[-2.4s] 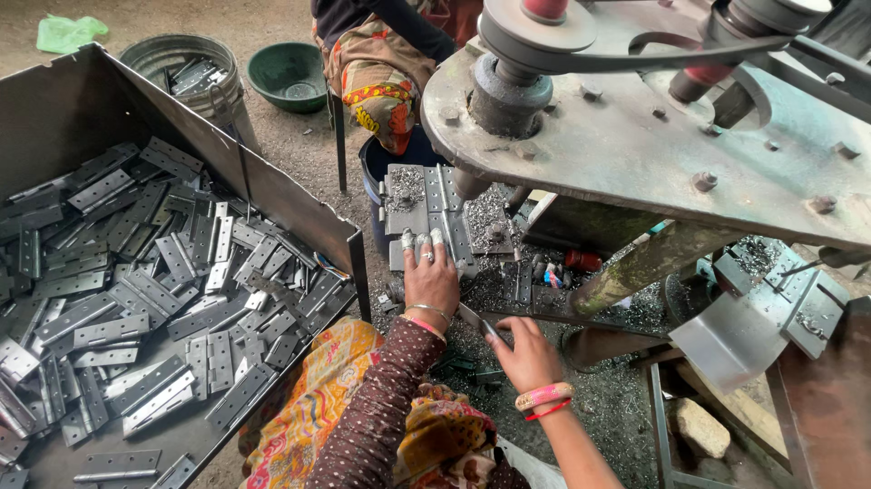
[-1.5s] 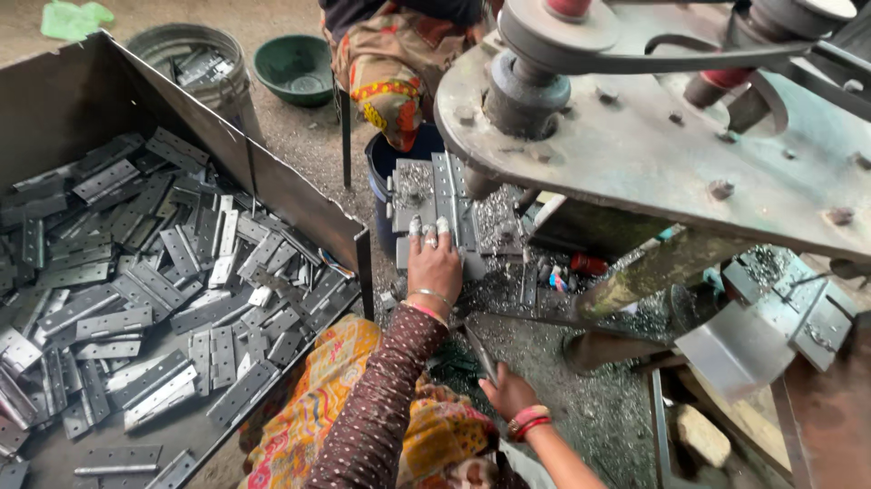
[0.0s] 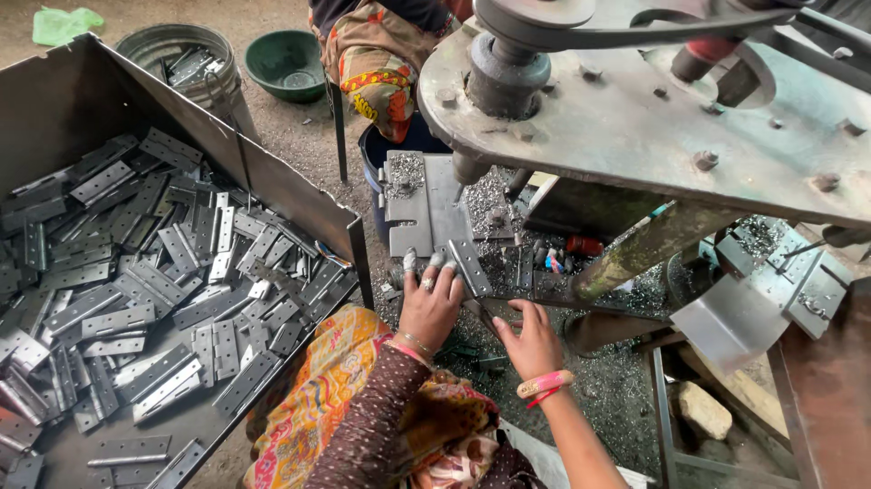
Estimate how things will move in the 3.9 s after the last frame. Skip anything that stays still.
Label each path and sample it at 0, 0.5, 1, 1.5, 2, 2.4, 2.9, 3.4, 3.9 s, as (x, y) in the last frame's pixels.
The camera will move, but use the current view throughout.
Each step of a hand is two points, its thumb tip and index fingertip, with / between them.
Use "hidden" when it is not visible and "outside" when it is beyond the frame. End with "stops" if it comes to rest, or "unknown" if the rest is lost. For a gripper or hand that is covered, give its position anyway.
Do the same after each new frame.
metal lever handle: (490, 322) (481, 319) (481, 317) (485, 346) (485, 348) (481, 350) (494, 351) (500, 305) (506, 302)
steel hinge: (463, 269) (437, 229) (451, 225) (451, 226) (449, 214) (447, 204) (446, 193) (447, 181) (447, 181)
steel hinge: (159, 376) (159, 376) (159, 376) (159, 376) (159, 376) (159, 376) (159, 376) (159, 376) (165, 395)
steel hinge: (169, 397) (169, 397) (169, 397) (169, 397) (169, 397) (169, 397) (169, 397) (179, 382) (188, 370)
left hand: (456, 295)/(456, 280) (438, 243)/(427, 223) (458, 257)/(447, 237) (459, 248)/(444, 229) (449, 245)/(446, 227) (450, 244)/(443, 234) (463, 244)/(459, 238) (221, 370)/(219, 356) (206, 390)/(206, 375)
right hand: (496, 321)/(512, 307) (498, 329)/(509, 315) (496, 329)/(507, 320) (481, 371)/(496, 364) (482, 373)/(495, 366) (480, 371)/(498, 356) (491, 367)/(505, 364) (518, 317)/(529, 305) (523, 311)/(533, 303)

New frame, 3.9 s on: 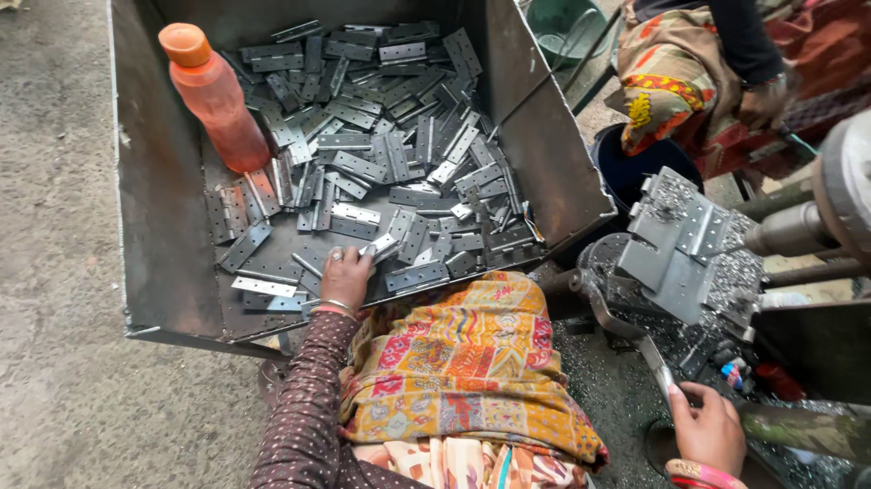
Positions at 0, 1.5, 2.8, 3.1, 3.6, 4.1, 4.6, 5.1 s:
metal lever handle: (657, 369) (611, 374) (598, 388) (595, 395) (628, 381) (629, 376) (625, 383) (598, 391)
steel hinge: (351, 254) (686, 264) (699, 248) (701, 245) (693, 294) (718, 283) (695, 297) (692, 278)
steel hinge: (381, 247) (376, 279) stops
left hand: (363, 266)/(368, 255) (649, 287)/(652, 265) (652, 283)/(650, 273) (658, 275)/(654, 266) (644, 324)/(648, 306) (691, 304)/(701, 291) (660, 324)/(653, 296) (657, 302)/(655, 279)
right hand: (674, 390)/(687, 389) (600, 400)/(620, 398) (583, 409)/(597, 415) (587, 420)/(597, 429) (620, 396)/(639, 397) (620, 400)/(640, 397) (615, 398)/(634, 399) (583, 409)/(597, 414)

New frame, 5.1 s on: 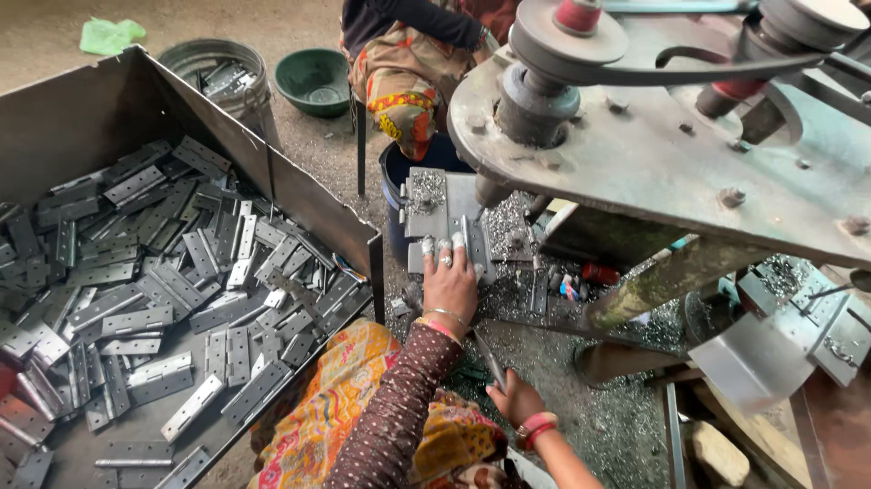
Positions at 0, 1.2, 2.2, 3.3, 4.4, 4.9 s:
metal lever handle: (491, 361) (496, 347) (533, 320) (510, 337) (498, 364) (499, 360)
steel hinge: (467, 242) (461, 205) (472, 201) (472, 201) (472, 201) (466, 180)
steel hinge: (192, 407) (192, 407) (171, 410) (450, 248) (475, 246) (468, 225)
left hand: (471, 270)/(462, 252) (464, 253)/(459, 249) (220, 404)/(205, 371) (448, 275)/(445, 244) (477, 272)/(470, 252) (472, 260)/(467, 250)
right hand: (487, 385)/(501, 381) (497, 380)/(518, 378) (547, 319)/(562, 312) (516, 347)/(525, 336) (494, 389)/(508, 380) (495, 384)/(513, 382)

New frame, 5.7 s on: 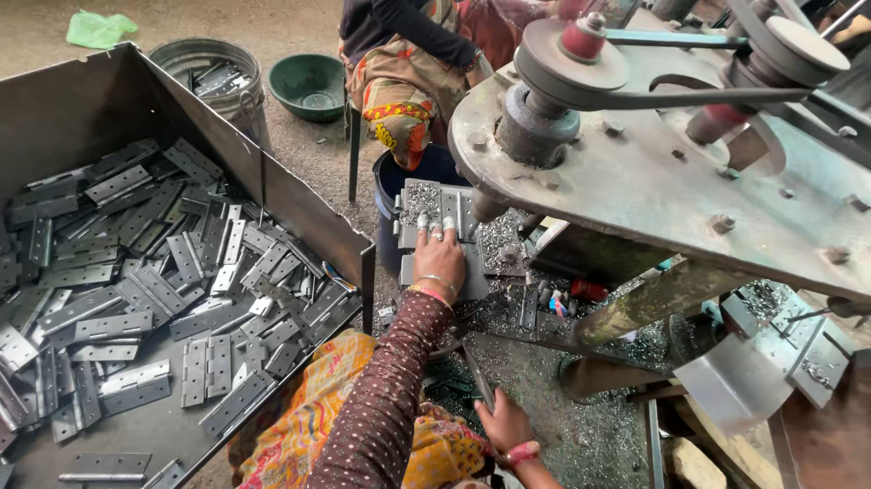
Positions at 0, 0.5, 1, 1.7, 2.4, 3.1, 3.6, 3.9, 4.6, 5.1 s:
metal lever handle: (479, 378) (500, 364) (504, 363) (487, 370) (478, 367) (478, 369) (471, 379) (464, 369) (474, 367) (500, 367)
steel hinge: (459, 217) (470, 292) (444, 257) (461, 250) (458, 228) (449, 221) (468, 211) stops
steel hinge: (237, 403) (237, 403) (237, 403) (237, 403) (237, 403) (237, 403) (237, 403) (237, 394) (181, 353) (459, 264)
left hand: (456, 255)/(451, 254) (465, 320)/(462, 298) (464, 274)/(466, 258) (466, 272)/(455, 252) (459, 270)/(455, 262) (452, 271)/(450, 265) (410, 297)/(406, 280) (261, 379)/(254, 354) (202, 352)/(187, 334) (443, 276)/(442, 261)
right hand: (477, 397)/(494, 388) (492, 362)/(514, 345) (498, 362)/(515, 345) (481, 389)/(496, 380) (474, 392)/(488, 389) (482, 396)/(498, 385) (495, 383)/(510, 383) (508, 368)/(523, 371) (502, 366)/(523, 369) (493, 375)/(514, 368)

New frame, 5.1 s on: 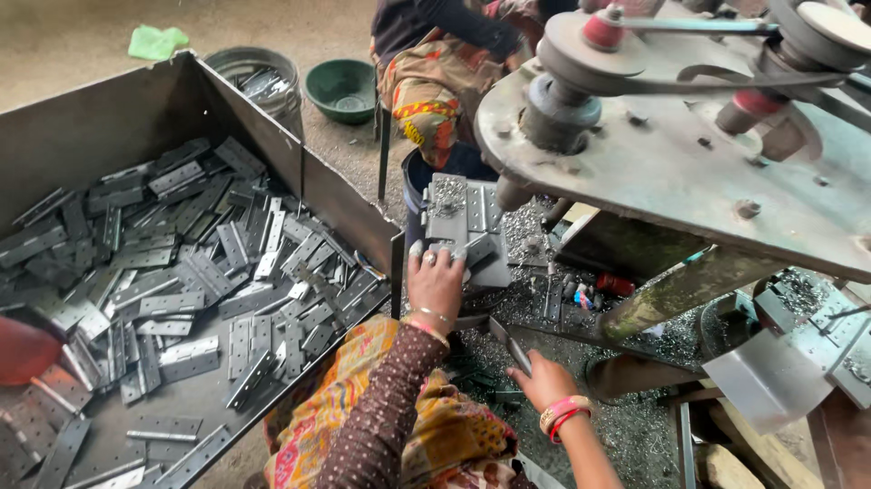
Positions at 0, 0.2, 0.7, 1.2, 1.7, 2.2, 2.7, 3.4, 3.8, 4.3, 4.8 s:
metal lever handle: (510, 346) (516, 344) (521, 345) (543, 332) (543, 332) (543, 332) (541, 331) (513, 344) (509, 357) stops
steel hinge: (483, 209) (483, 209) (483, 209) (483, 209) (483, 209) (483, 209) (483, 209) (484, 193) (483, 187) hidden hidden
steel hinge: (475, 253) (478, 246) (469, 242) (537, 337) (519, 333) (483, 255) (489, 252) (486, 239) (485, 232) (486, 220) (484, 204)
left hand: (461, 266)/(460, 252) (462, 263)/(458, 247) (450, 258)/(455, 243) (507, 364)/(522, 344) (499, 341)/(495, 317) (472, 295)/(450, 273) (491, 284)/(484, 263) (483, 264)/(481, 257) (486, 258)/(482, 248) (484, 254)/(480, 251) (484, 237)/(481, 237)
right hand: (509, 367)/(531, 361) (508, 369)/(528, 363) (512, 366)/(533, 356) (552, 331)/(538, 321) (541, 334)/(530, 328) (528, 343)/(532, 324) (515, 349)/(526, 332) (513, 384)/(532, 374) (507, 388)/(521, 383) (505, 389)/(518, 389) (499, 386)/(514, 386)

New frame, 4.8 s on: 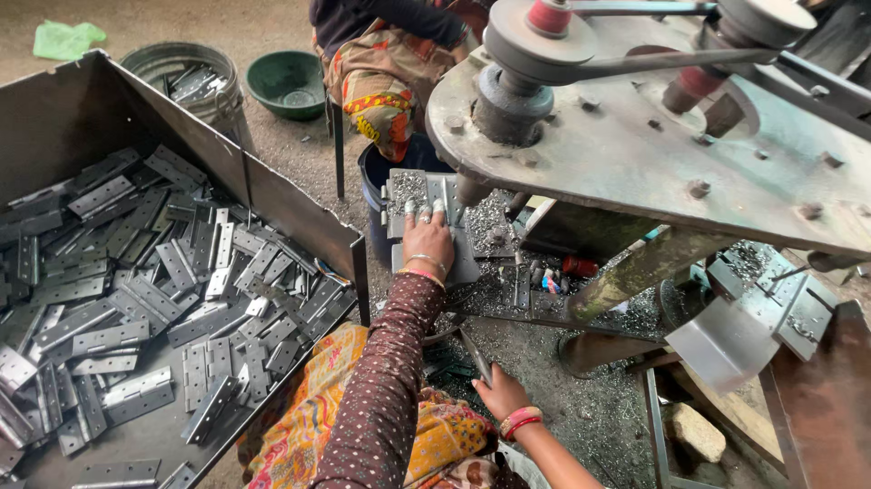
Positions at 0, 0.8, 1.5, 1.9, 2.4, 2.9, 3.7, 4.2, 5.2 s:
metal lever handle: (476, 357) (512, 342) (491, 351) (481, 358) (480, 354) (477, 364) (442, 370) (421, 354) (482, 358)
steel hinge: (444, 201) (445, 238) (450, 244) (450, 242) (448, 228) (443, 223) (445, 207) stops
steel hinge: (212, 409) (212, 409) (212, 409) (212, 409) (212, 409) (212, 409) (199, 384) (241, 353) (451, 245)
left hand: (446, 235)/(443, 235) (458, 259)/(461, 242) (455, 266)/(445, 249) (451, 265)/(443, 248) (447, 250)/(441, 234) (446, 264)/(443, 256) (249, 375)/(232, 358) (260, 373)/(259, 361) (452, 272)/(445, 259)
right hand: (474, 380)/(489, 378) (495, 347)/(511, 332) (487, 365)/(500, 355) (481, 384)/(494, 371) (481, 378)/(500, 372) (480, 385)/(495, 385) (520, 336)/(535, 321) (507, 337)/(517, 323) (479, 380)/(496, 375)

